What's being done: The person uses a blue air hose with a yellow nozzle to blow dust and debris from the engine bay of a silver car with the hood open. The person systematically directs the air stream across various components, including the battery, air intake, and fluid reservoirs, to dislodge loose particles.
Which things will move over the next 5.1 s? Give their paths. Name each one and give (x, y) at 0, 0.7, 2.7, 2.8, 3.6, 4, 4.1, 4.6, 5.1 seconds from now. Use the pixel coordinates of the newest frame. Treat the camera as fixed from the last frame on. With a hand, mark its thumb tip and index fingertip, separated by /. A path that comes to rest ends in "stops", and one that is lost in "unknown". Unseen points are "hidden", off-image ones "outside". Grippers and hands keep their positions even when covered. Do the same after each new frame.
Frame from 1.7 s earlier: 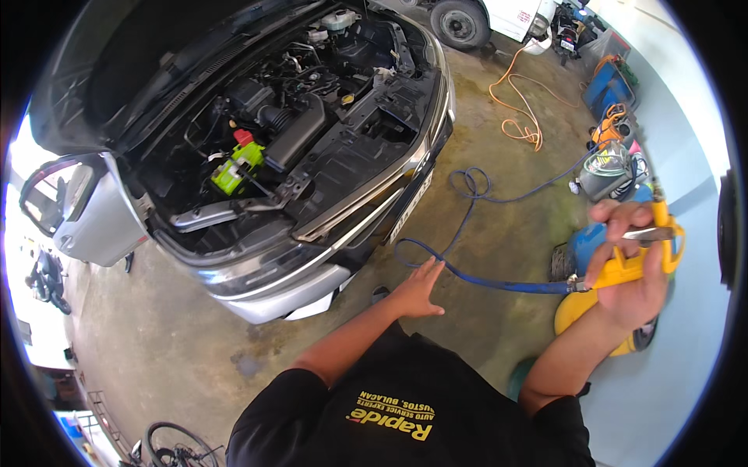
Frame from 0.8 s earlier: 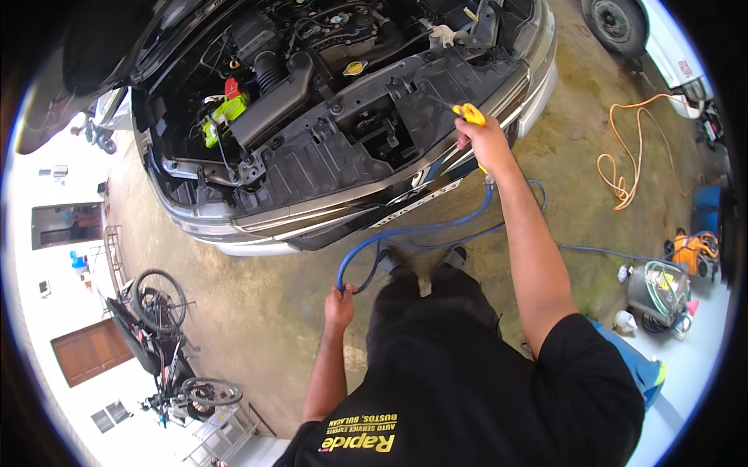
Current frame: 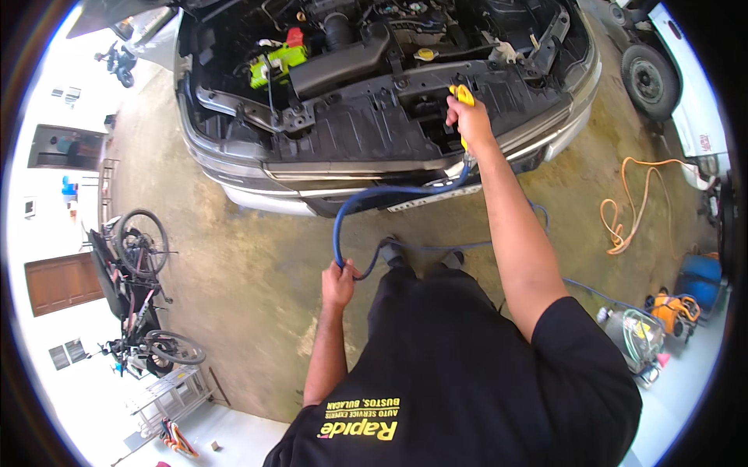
yellow air blow gun: (464, 98) (432, 113) (474, 212) (482, 214) (395, 176) (400, 171) (409, 158) (376, 168) (431, 124)
blue air hose: (380, 190) (359, 198) (411, 232) (416, 232) (368, 218) (367, 223) (370, 227) (361, 215) (390, 201)
left hand: (349, 260)/(352, 267) (326, 257)/(327, 262) (365, 267)/(358, 267) (367, 263)/(360, 263) (337, 262)/(333, 266) (335, 269)/(332, 275) (336, 269)/(333, 274) (326, 257)/(325, 264) (346, 244)/(341, 249)
right hand: (449, 98)/(450, 108) (414, 121)/(415, 122) (457, 219)/(462, 216) (466, 219)/(470, 216) (385, 182)/(390, 184) (388, 177)/(392, 185) (390, 169)/(393, 177) (367, 169)/(371, 175) (409, 133)/(412, 138)

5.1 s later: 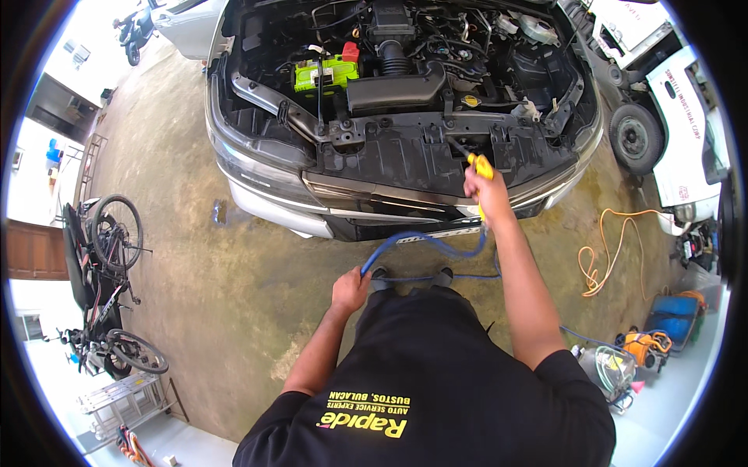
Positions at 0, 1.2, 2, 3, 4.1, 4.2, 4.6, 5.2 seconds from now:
yellow air blow gun: (483, 168) (469, 79) (405, 102) (470, 111) (455, 62) (453, 61) (446, 51) (476, 80)
blue air hose: (415, 235) (435, 207) (412, 218) (423, 206) (430, 171) (433, 172) (429, 167) (449, 182)
left hand: (367, 273)/(359, 278) (385, 253)/(380, 264) (370, 262)/(364, 266) (374, 245)/(366, 250) (386, 225)/(374, 239) (388, 224)/(377, 238) (386, 222)/(377, 237) (394, 221)/(381, 233)
right hand: (462, 172)/(463, 178) (456, 84)/(460, 92) (395, 115)/(401, 119) (454, 119)/(459, 125) (447, 72)/(452, 79) (442, 70)/(446, 77) (437, 56)/(440, 62) (465, 88)/(468, 90)

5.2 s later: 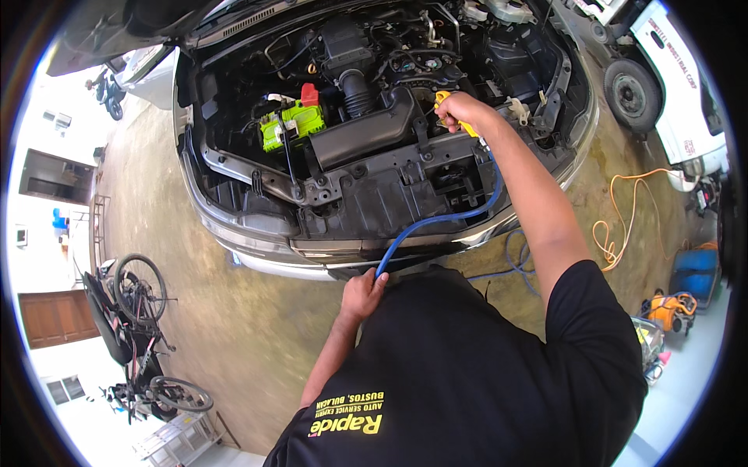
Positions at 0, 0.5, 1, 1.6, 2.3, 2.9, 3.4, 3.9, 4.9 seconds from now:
yellow air blow gun: (445, 100) (455, 119) (452, 110) (455, 115) (445, 114) (447, 125) (392, 133) (411, 97) (388, 46)
blue air hose: (435, 219) (438, 227) (430, 221) (426, 228) (414, 231) (415, 227) (403, 234) (399, 217) (384, 179)
left hand: (385, 273)/(376, 283) (387, 274)/(377, 285) (384, 277)/(376, 288) (379, 280)/(371, 292) (368, 283)/(361, 295) (367, 279)/(359, 289) (366, 282)/(358, 291) (362, 281)/(358, 291) (362, 246)/(364, 258)
right hand: (435, 113)/(439, 115) (447, 132)/(453, 136) (441, 123)/(445, 128) (441, 127)/(445, 133) (430, 127)/(435, 133) (437, 132)/(443, 139) (376, 155)/(383, 158) (397, 107)/(404, 114) (376, 57)/(381, 61)

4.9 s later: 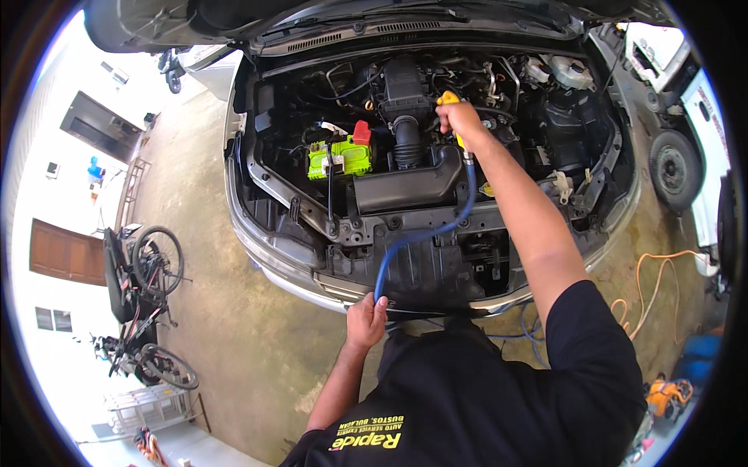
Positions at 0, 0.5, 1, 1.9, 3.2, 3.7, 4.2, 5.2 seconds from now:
yellow air blow gun: (450, 102) (444, 117) (409, 132) (395, 75) (398, 104) (397, 120) (393, 117) (395, 133)
blue air hose: (418, 237) (431, 221) (415, 219) (427, 207) (425, 215) (420, 228) (418, 228) (430, 231)
left hand: (382, 296)/(382, 307) (402, 291)/(402, 303) (384, 278)/(381, 277) (397, 275)/(385, 272) (399, 279)/(385, 271) (399, 280)/(390, 276) stops
right hand: (436, 111)/(439, 116) (438, 122)/(439, 128) (413, 139)/(415, 132) (392, 83)/(398, 88) (398, 114)/(405, 118) (397, 131)/(405, 131) (394, 131)/(404, 130) (397, 145)/(403, 145)

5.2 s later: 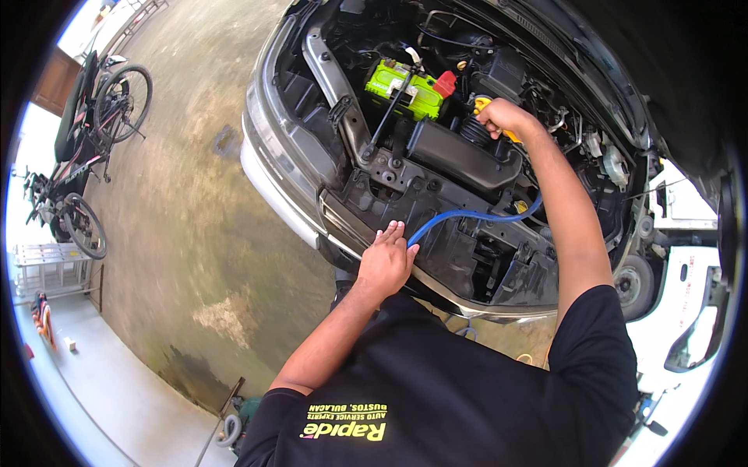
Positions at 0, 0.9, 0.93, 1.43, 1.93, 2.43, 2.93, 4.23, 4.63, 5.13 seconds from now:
yellow air blow gun: (484, 106) (537, 137) (535, 138) (531, 136) (527, 127) (511, 115) (532, 121) (472, 88) (478, 81) (469, 40)
blue air hose: (470, 214) (481, 216) (481, 216) (479, 215) (499, 205) (454, 203) (462, 205) (472, 205) (471, 207) (470, 183)
left hand: (414, 246)/(401, 238) (431, 230)/(415, 224) (431, 229)/(415, 223) (436, 236)/(421, 245) (460, 238)/(439, 255) (403, 231)/(400, 251) (405, 229)/(392, 247) (429, 238)/(416, 246) stops
right hand: (477, 117)/(483, 121) (528, 137)/(524, 143) (526, 138)/(522, 144) (524, 137)/(522, 142) (519, 129)/(516, 138) (506, 118)/(499, 123) (522, 124)/(523, 136) (470, 98)/(477, 103) (469, 89)/(478, 98) (463, 47)/(472, 57)

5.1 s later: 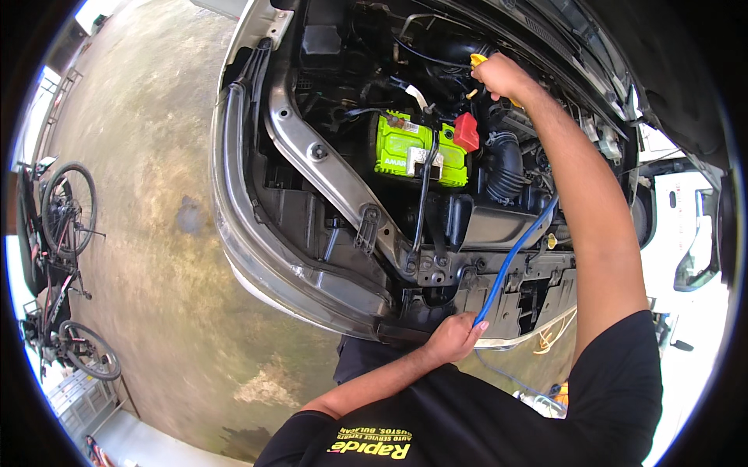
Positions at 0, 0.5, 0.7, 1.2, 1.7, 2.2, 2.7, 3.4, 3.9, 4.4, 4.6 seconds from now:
yellow air blow gun: (479, 62) (640, 254) (611, 398) outside (577, 426) (630, 336) (668, 239) (589, 151) (593, 171) (586, 155) (586, 154)
blue air hose: (514, 251) (538, 296) (540, 335) (540, 422) (558, 382) (597, 332) (615, 288) (624, 246) (610, 211) (602, 209) (603, 209)
left hand: (485, 323)/(474, 328) (482, 324)/(467, 327) (481, 341)/(465, 341) (528, 408)/(521, 402) (543, 376)/(534, 374) (584, 340)/(574, 344) (600, 340)/(596, 346) (628, 293)/(624, 297) (608, 229)/(607, 235) (604, 217)/(596, 225) (605, 217)/(596, 226)
right hand: (475, 75)/(484, 84) (632, 255)/(627, 246) (617, 390)/(620, 379) outside (583, 422)/(585, 417) (634, 330)/(633, 326) (672, 235)/(669, 229) (588, 153)/(583, 156) (594, 178)/(590, 172) (588, 161)/(582, 155) (586, 161)/(581, 155)

